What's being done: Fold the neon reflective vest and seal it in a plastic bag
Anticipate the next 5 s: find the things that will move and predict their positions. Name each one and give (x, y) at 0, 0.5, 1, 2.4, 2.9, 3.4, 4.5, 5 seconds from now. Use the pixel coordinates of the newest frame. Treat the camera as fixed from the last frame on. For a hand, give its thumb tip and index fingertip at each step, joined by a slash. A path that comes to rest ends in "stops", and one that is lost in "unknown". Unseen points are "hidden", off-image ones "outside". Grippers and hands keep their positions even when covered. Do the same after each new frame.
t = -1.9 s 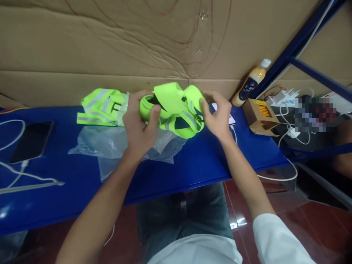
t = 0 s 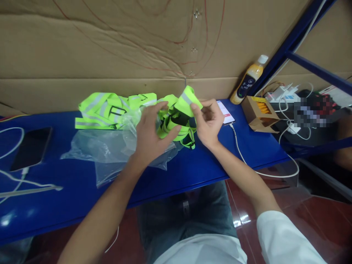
neon reflective strap vest: (179, 117) (184, 116) (183, 117) (177, 124) (177, 125) (174, 125) (200, 114) (192, 53)
left hand: (178, 126)/(169, 106) (167, 119)/(172, 108) (179, 124)/(175, 112) (164, 115)/(164, 112) (165, 115)/(165, 112) (164, 113)/(165, 112) (179, 124)/(174, 106) (194, 116)/(185, 100)
right hand: (195, 104)/(196, 108) (208, 96)/(209, 106) (205, 96)/(204, 107) unknown

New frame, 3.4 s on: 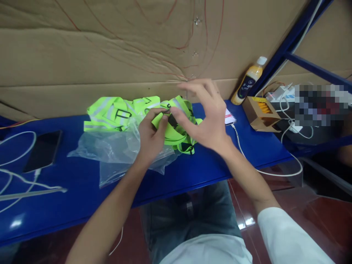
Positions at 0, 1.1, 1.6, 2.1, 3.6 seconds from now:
neon reflective strap vest: (177, 126) (202, 114) (193, 58) (196, 105) (185, 129)
left hand: (168, 114)/(169, 113) (182, 125)/(177, 107) (197, 116)/(188, 101) (187, 116)/(176, 87) (182, 134)/(185, 123)
right hand: (169, 116)/(170, 98) (234, 85)/(222, 82) unknown

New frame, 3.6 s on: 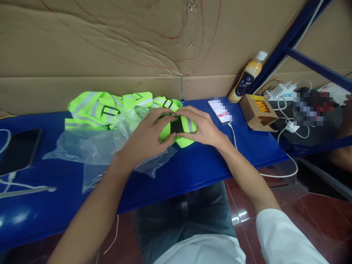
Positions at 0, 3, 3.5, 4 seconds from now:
neon reflective strap vest: (178, 128) (161, 110) (162, 111) (162, 136)
right hand: (176, 136)/(171, 115) (342, 69)/(338, 74) (322, 82)/(330, 76) (228, 76)/(232, 68)

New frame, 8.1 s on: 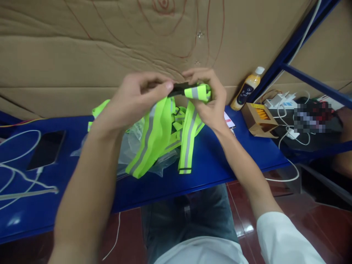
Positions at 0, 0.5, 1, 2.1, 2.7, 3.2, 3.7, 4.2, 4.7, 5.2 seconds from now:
neon reflective strap vest: (169, 121) (171, 131) (174, 129) (173, 132) (176, 125) (177, 125) (182, 116) (179, 128) (182, 124) (186, 116)
left hand: (173, 84)/(175, 88) (179, 118)/(175, 106) (165, 103)/(170, 107) (177, 131)/(172, 122) (172, 109)/(172, 108) (180, 123)/(175, 108) unknown
right hand: (185, 92)/(187, 88) (190, 129)/(187, 91) (196, 115)/(179, 108) (184, 129)/(173, 108) (192, 121)/(179, 114) (184, 129)/(180, 114) (188, 116)/(187, 109) (187, 127)/(174, 118) (185, 130)/(179, 113) (190, 116)/(189, 97)

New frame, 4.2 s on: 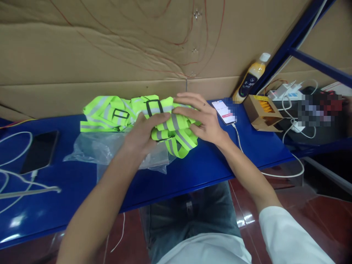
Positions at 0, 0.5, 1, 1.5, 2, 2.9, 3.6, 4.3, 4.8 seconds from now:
neon reflective strap vest: (176, 125) (180, 120) (183, 111) (172, 116) (176, 111) (177, 114) (180, 120) (179, 122) (179, 129)
left hand: (172, 112)/(165, 109) (183, 130)/(179, 106) (167, 108)/(177, 104) (173, 118)/(165, 97) (180, 131)/(173, 108) (184, 131)/(173, 101) (185, 135)/(177, 101) (192, 137)/(175, 101) (195, 144)/(185, 103)
right hand: (185, 124)/(170, 114) (183, 127)/(176, 108) (188, 111)/(186, 90) (185, 130)/(173, 106) (186, 128)/(176, 95) (181, 118)/(187, 90) (181, 139)/(179, 106) (173, 138)/(170, 113) (173, 137)/(169, 120)

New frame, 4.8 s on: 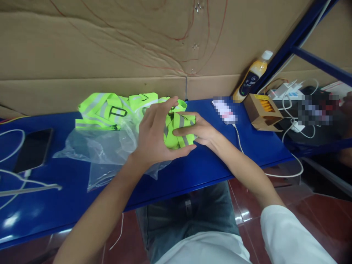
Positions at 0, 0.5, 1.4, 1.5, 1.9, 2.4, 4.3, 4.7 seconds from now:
neon reflective strap vest: (179, 128) (188, 111) (184, 121) (184, 119) (181, 116) (170, 123) (177, 109) (171, 120)
clear plastic bag: (139, 138) (149, 140) (141, 112) (138, 110) (132, 122) (125, 128) (107, 69) (106, 108)
left hand: (195, 144)/(186, 101) (158, 154)/(154, 133) (161, 118)/(161, 113) (159, 118)/(160, 112) (160, 118)/(159, 111) (152, 111)/(155, 110) unknown
right hand: (172, 137)/(169, 119) (186, 111)/(183, 102) (183, 124)/(184, 112) (183, 121)/(185, 109) (180, 116)/(180, 104) (178, 131)/(165, 116) (183, 106)/(184, 104) (170, 121)/(176, 108)

